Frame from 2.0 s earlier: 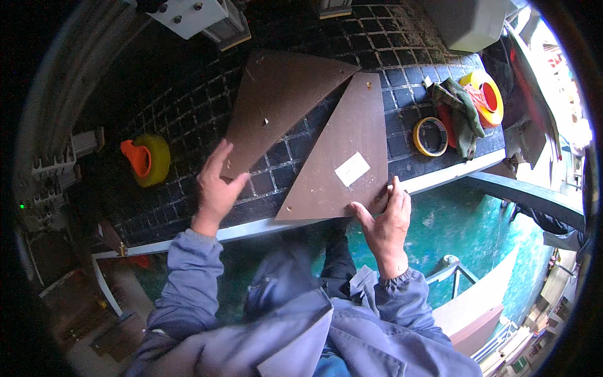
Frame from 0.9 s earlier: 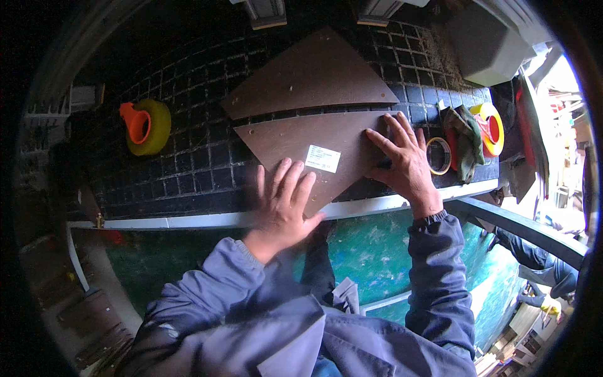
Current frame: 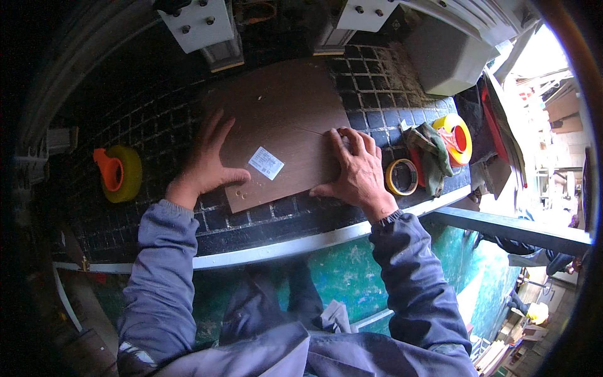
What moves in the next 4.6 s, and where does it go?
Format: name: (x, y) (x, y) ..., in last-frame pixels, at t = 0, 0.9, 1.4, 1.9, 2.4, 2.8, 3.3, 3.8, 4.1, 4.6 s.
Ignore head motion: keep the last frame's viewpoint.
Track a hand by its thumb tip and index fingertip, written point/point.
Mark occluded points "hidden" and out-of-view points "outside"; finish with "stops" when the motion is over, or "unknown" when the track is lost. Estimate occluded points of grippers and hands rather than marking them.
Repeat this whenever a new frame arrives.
plain brown triangular board: (287, 94) (291, 77) (289, 61) (287, 58) (290, 57) (288, 57) (283, 56) (290, 53) (296, 45) (300, 49)
brown triangular board with white label: (264, 158) (259, 135) (260, 111) (260, 107) (262, 105) (265, 105) (258, 102) (251, 102) (265, 102) (259, 103)
left hand: (244, 179)/(229, 117) (258, 183)/(249, 134) (257, 156)/(248, 110) (254, 151)/(246, 103) (288, 140)/(276, 80) (291, 140)/(280, 75) (312, 133)/(293, 72) (324, 131)/(300, 71) (328, 124)/(303, 69) (327, 126)/(307, 68)
right hand: (318, 191)/(333, 130) (310, 157)/(323, 104) (305, 127)/(320, 81) (305, 114)/(317, 76) (308, 114)/(319, 76) (324, 136)/(322, 76) (326, 136)/(313, 75) (337, 135)/(322, 76) (340, 134)/(329, 74) (332, 135)/(325, 75)

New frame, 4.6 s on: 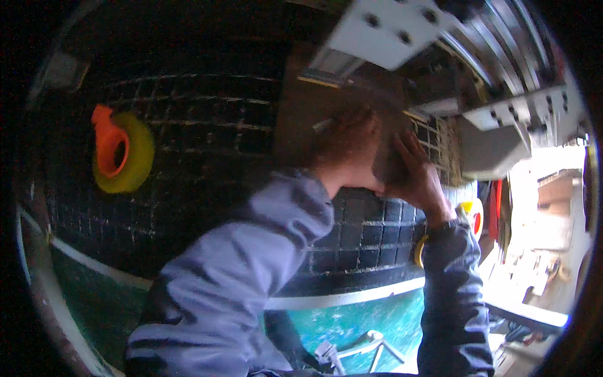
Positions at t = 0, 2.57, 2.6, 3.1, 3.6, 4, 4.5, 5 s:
brown triangular board with white label: (316, 132) (331, 140) stops

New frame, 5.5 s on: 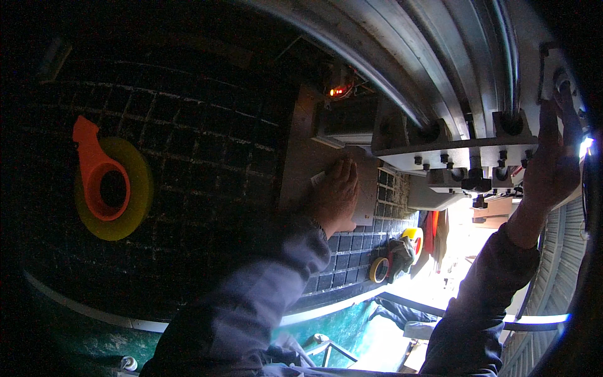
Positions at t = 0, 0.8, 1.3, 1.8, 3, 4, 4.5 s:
plain brown triangular board: (356, 152) (355, 152) (355, 153) (348, 149) (316, 218) (324, 224) (324, 224)
brown triangular board with white label: (308, 179) (306, 179) (306, 179) (303, 178) (268, 268) (301, 290) (301, 290)
left hand: (349, 224)/(355, 172) (352, 221)/(354, 172) (351, 221)/(354, 171) (349, 221)/(355, 167) (319, 295)/(325, 253) (236, 303)/(232, 294) (106, 224)/(93, 208)
right hand: (544, 120)/(542, 93) (547, 118)/(544, 94) (548, 116)/(545, 92) (396, 214)/(399, 204) (329, 275)/(338, 260) (329, 316)/(343, 305) (322, 327)/(330, 318)

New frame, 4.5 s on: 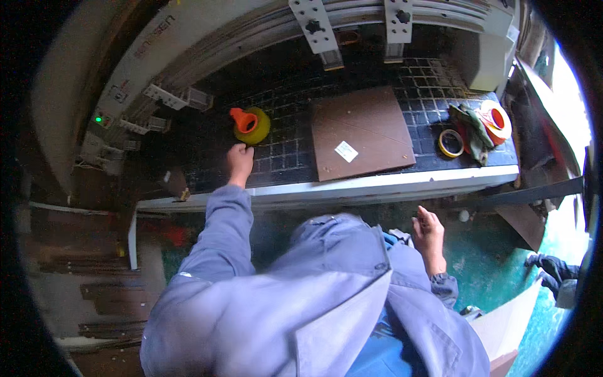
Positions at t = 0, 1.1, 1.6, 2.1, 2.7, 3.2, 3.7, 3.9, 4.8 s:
small yellow tape roll: (451, 143) (409, 158) (393, 194) (365, 211) (369, 201) (366, 203) (367, 202) (368, 204) (353, 215)
left hand: (251, 149)/(245, 146) (334, 178)/(334, 151) (387, 172)/(402, 163) (372, 195)/(380, 200) (372, 207)/(375, 189) (365, 207)/(373, 192) (367, 208)/(372, 201) (365, 211)/(368, 207) (356, 206)/(356, 203)
right hand: (413, 220)/(417, 207) (416, 167)/(411, 164) (408, 193)/(406, 180) (383, 199)/(389, 197) (378, 195)/(383, 189) (378, 200)/(380, 197) (374, 203)/(377, 197) (372, 204)/(374, 198) (368, 205)/(372, 189)

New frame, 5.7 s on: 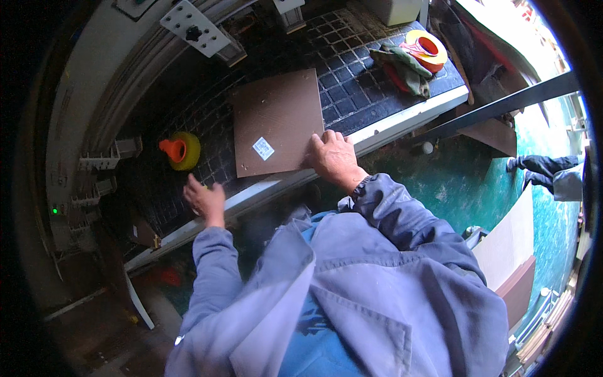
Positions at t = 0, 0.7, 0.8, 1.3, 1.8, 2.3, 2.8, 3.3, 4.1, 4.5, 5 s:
plain brown triangular board: (287, 104) (312, 92) (324, 89) (310, 83) (292, 64) (288, 59) (284, 58) (285, 58) (301, 58) (298, 53) (296, 52)
brown triangular board with white label: (263, 143) (231, 166) (228, 168) (240, 177) (244, 183) (244, 178) (247, 191) stops
left hand: (214, 183)/(195, 173) (249, 171)/(235, 153) (246, 173)/(231, 155) (251, 181)/(236, 164) (248, 190)/(239, 174) (247, 178)/(240, 168) (245, 177)/(240, 168) (248, 185)/(241, 173) (301, 98)/(295, 66) (293, 97)/(284, 71) (284, 99)/(281, 74)
right hand: (313, 157)/(317, 135) (312, 124)/(315, 90) (328, 124)/(333, 89) (369, 148)/(333, 103) (334, 110)/(313, 69) (328, 99)/(306, 60) (320, 96)/(302, 57) (322, 96)/(302, 57) (308, 84)/(298, 58) (307, 71)/(303, 59) (308, 70)/(305, 58)

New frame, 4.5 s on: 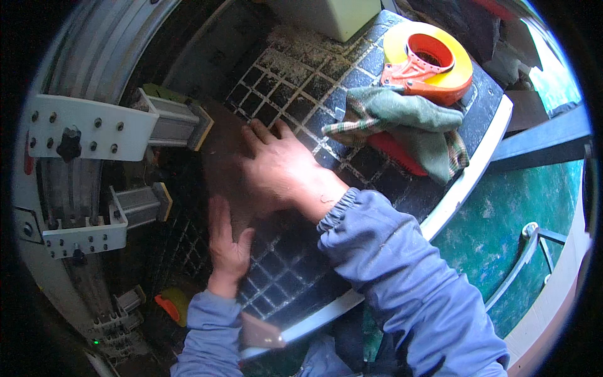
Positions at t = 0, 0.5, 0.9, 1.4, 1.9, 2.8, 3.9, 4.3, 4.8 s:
plain brown triangular board: (231, 160) (227, 160) (229, 163) (237, 168) (236, 163) (243, 129) (249, 161) (232, 164) (232, 166)
left hand: (253, 229)/(224, 198) (245, 232)/(224, 201) (246, 230)/(224, 203) (248, 231)/(225, 201) (265, 216)/(243, 188) (279, 206)/(257, 186) (280, 198)/(256, 177) (268, 200)/(244, 179) (255, 205)/(235, 185)
right hand: (253, 185)/(242, 165) (253, 184)/(243, 164) (261, 189)/(243, 151) (282, 185)/(273, 157) (285, 185)/(276, 157) (46, 259)/(41, 246) unknown

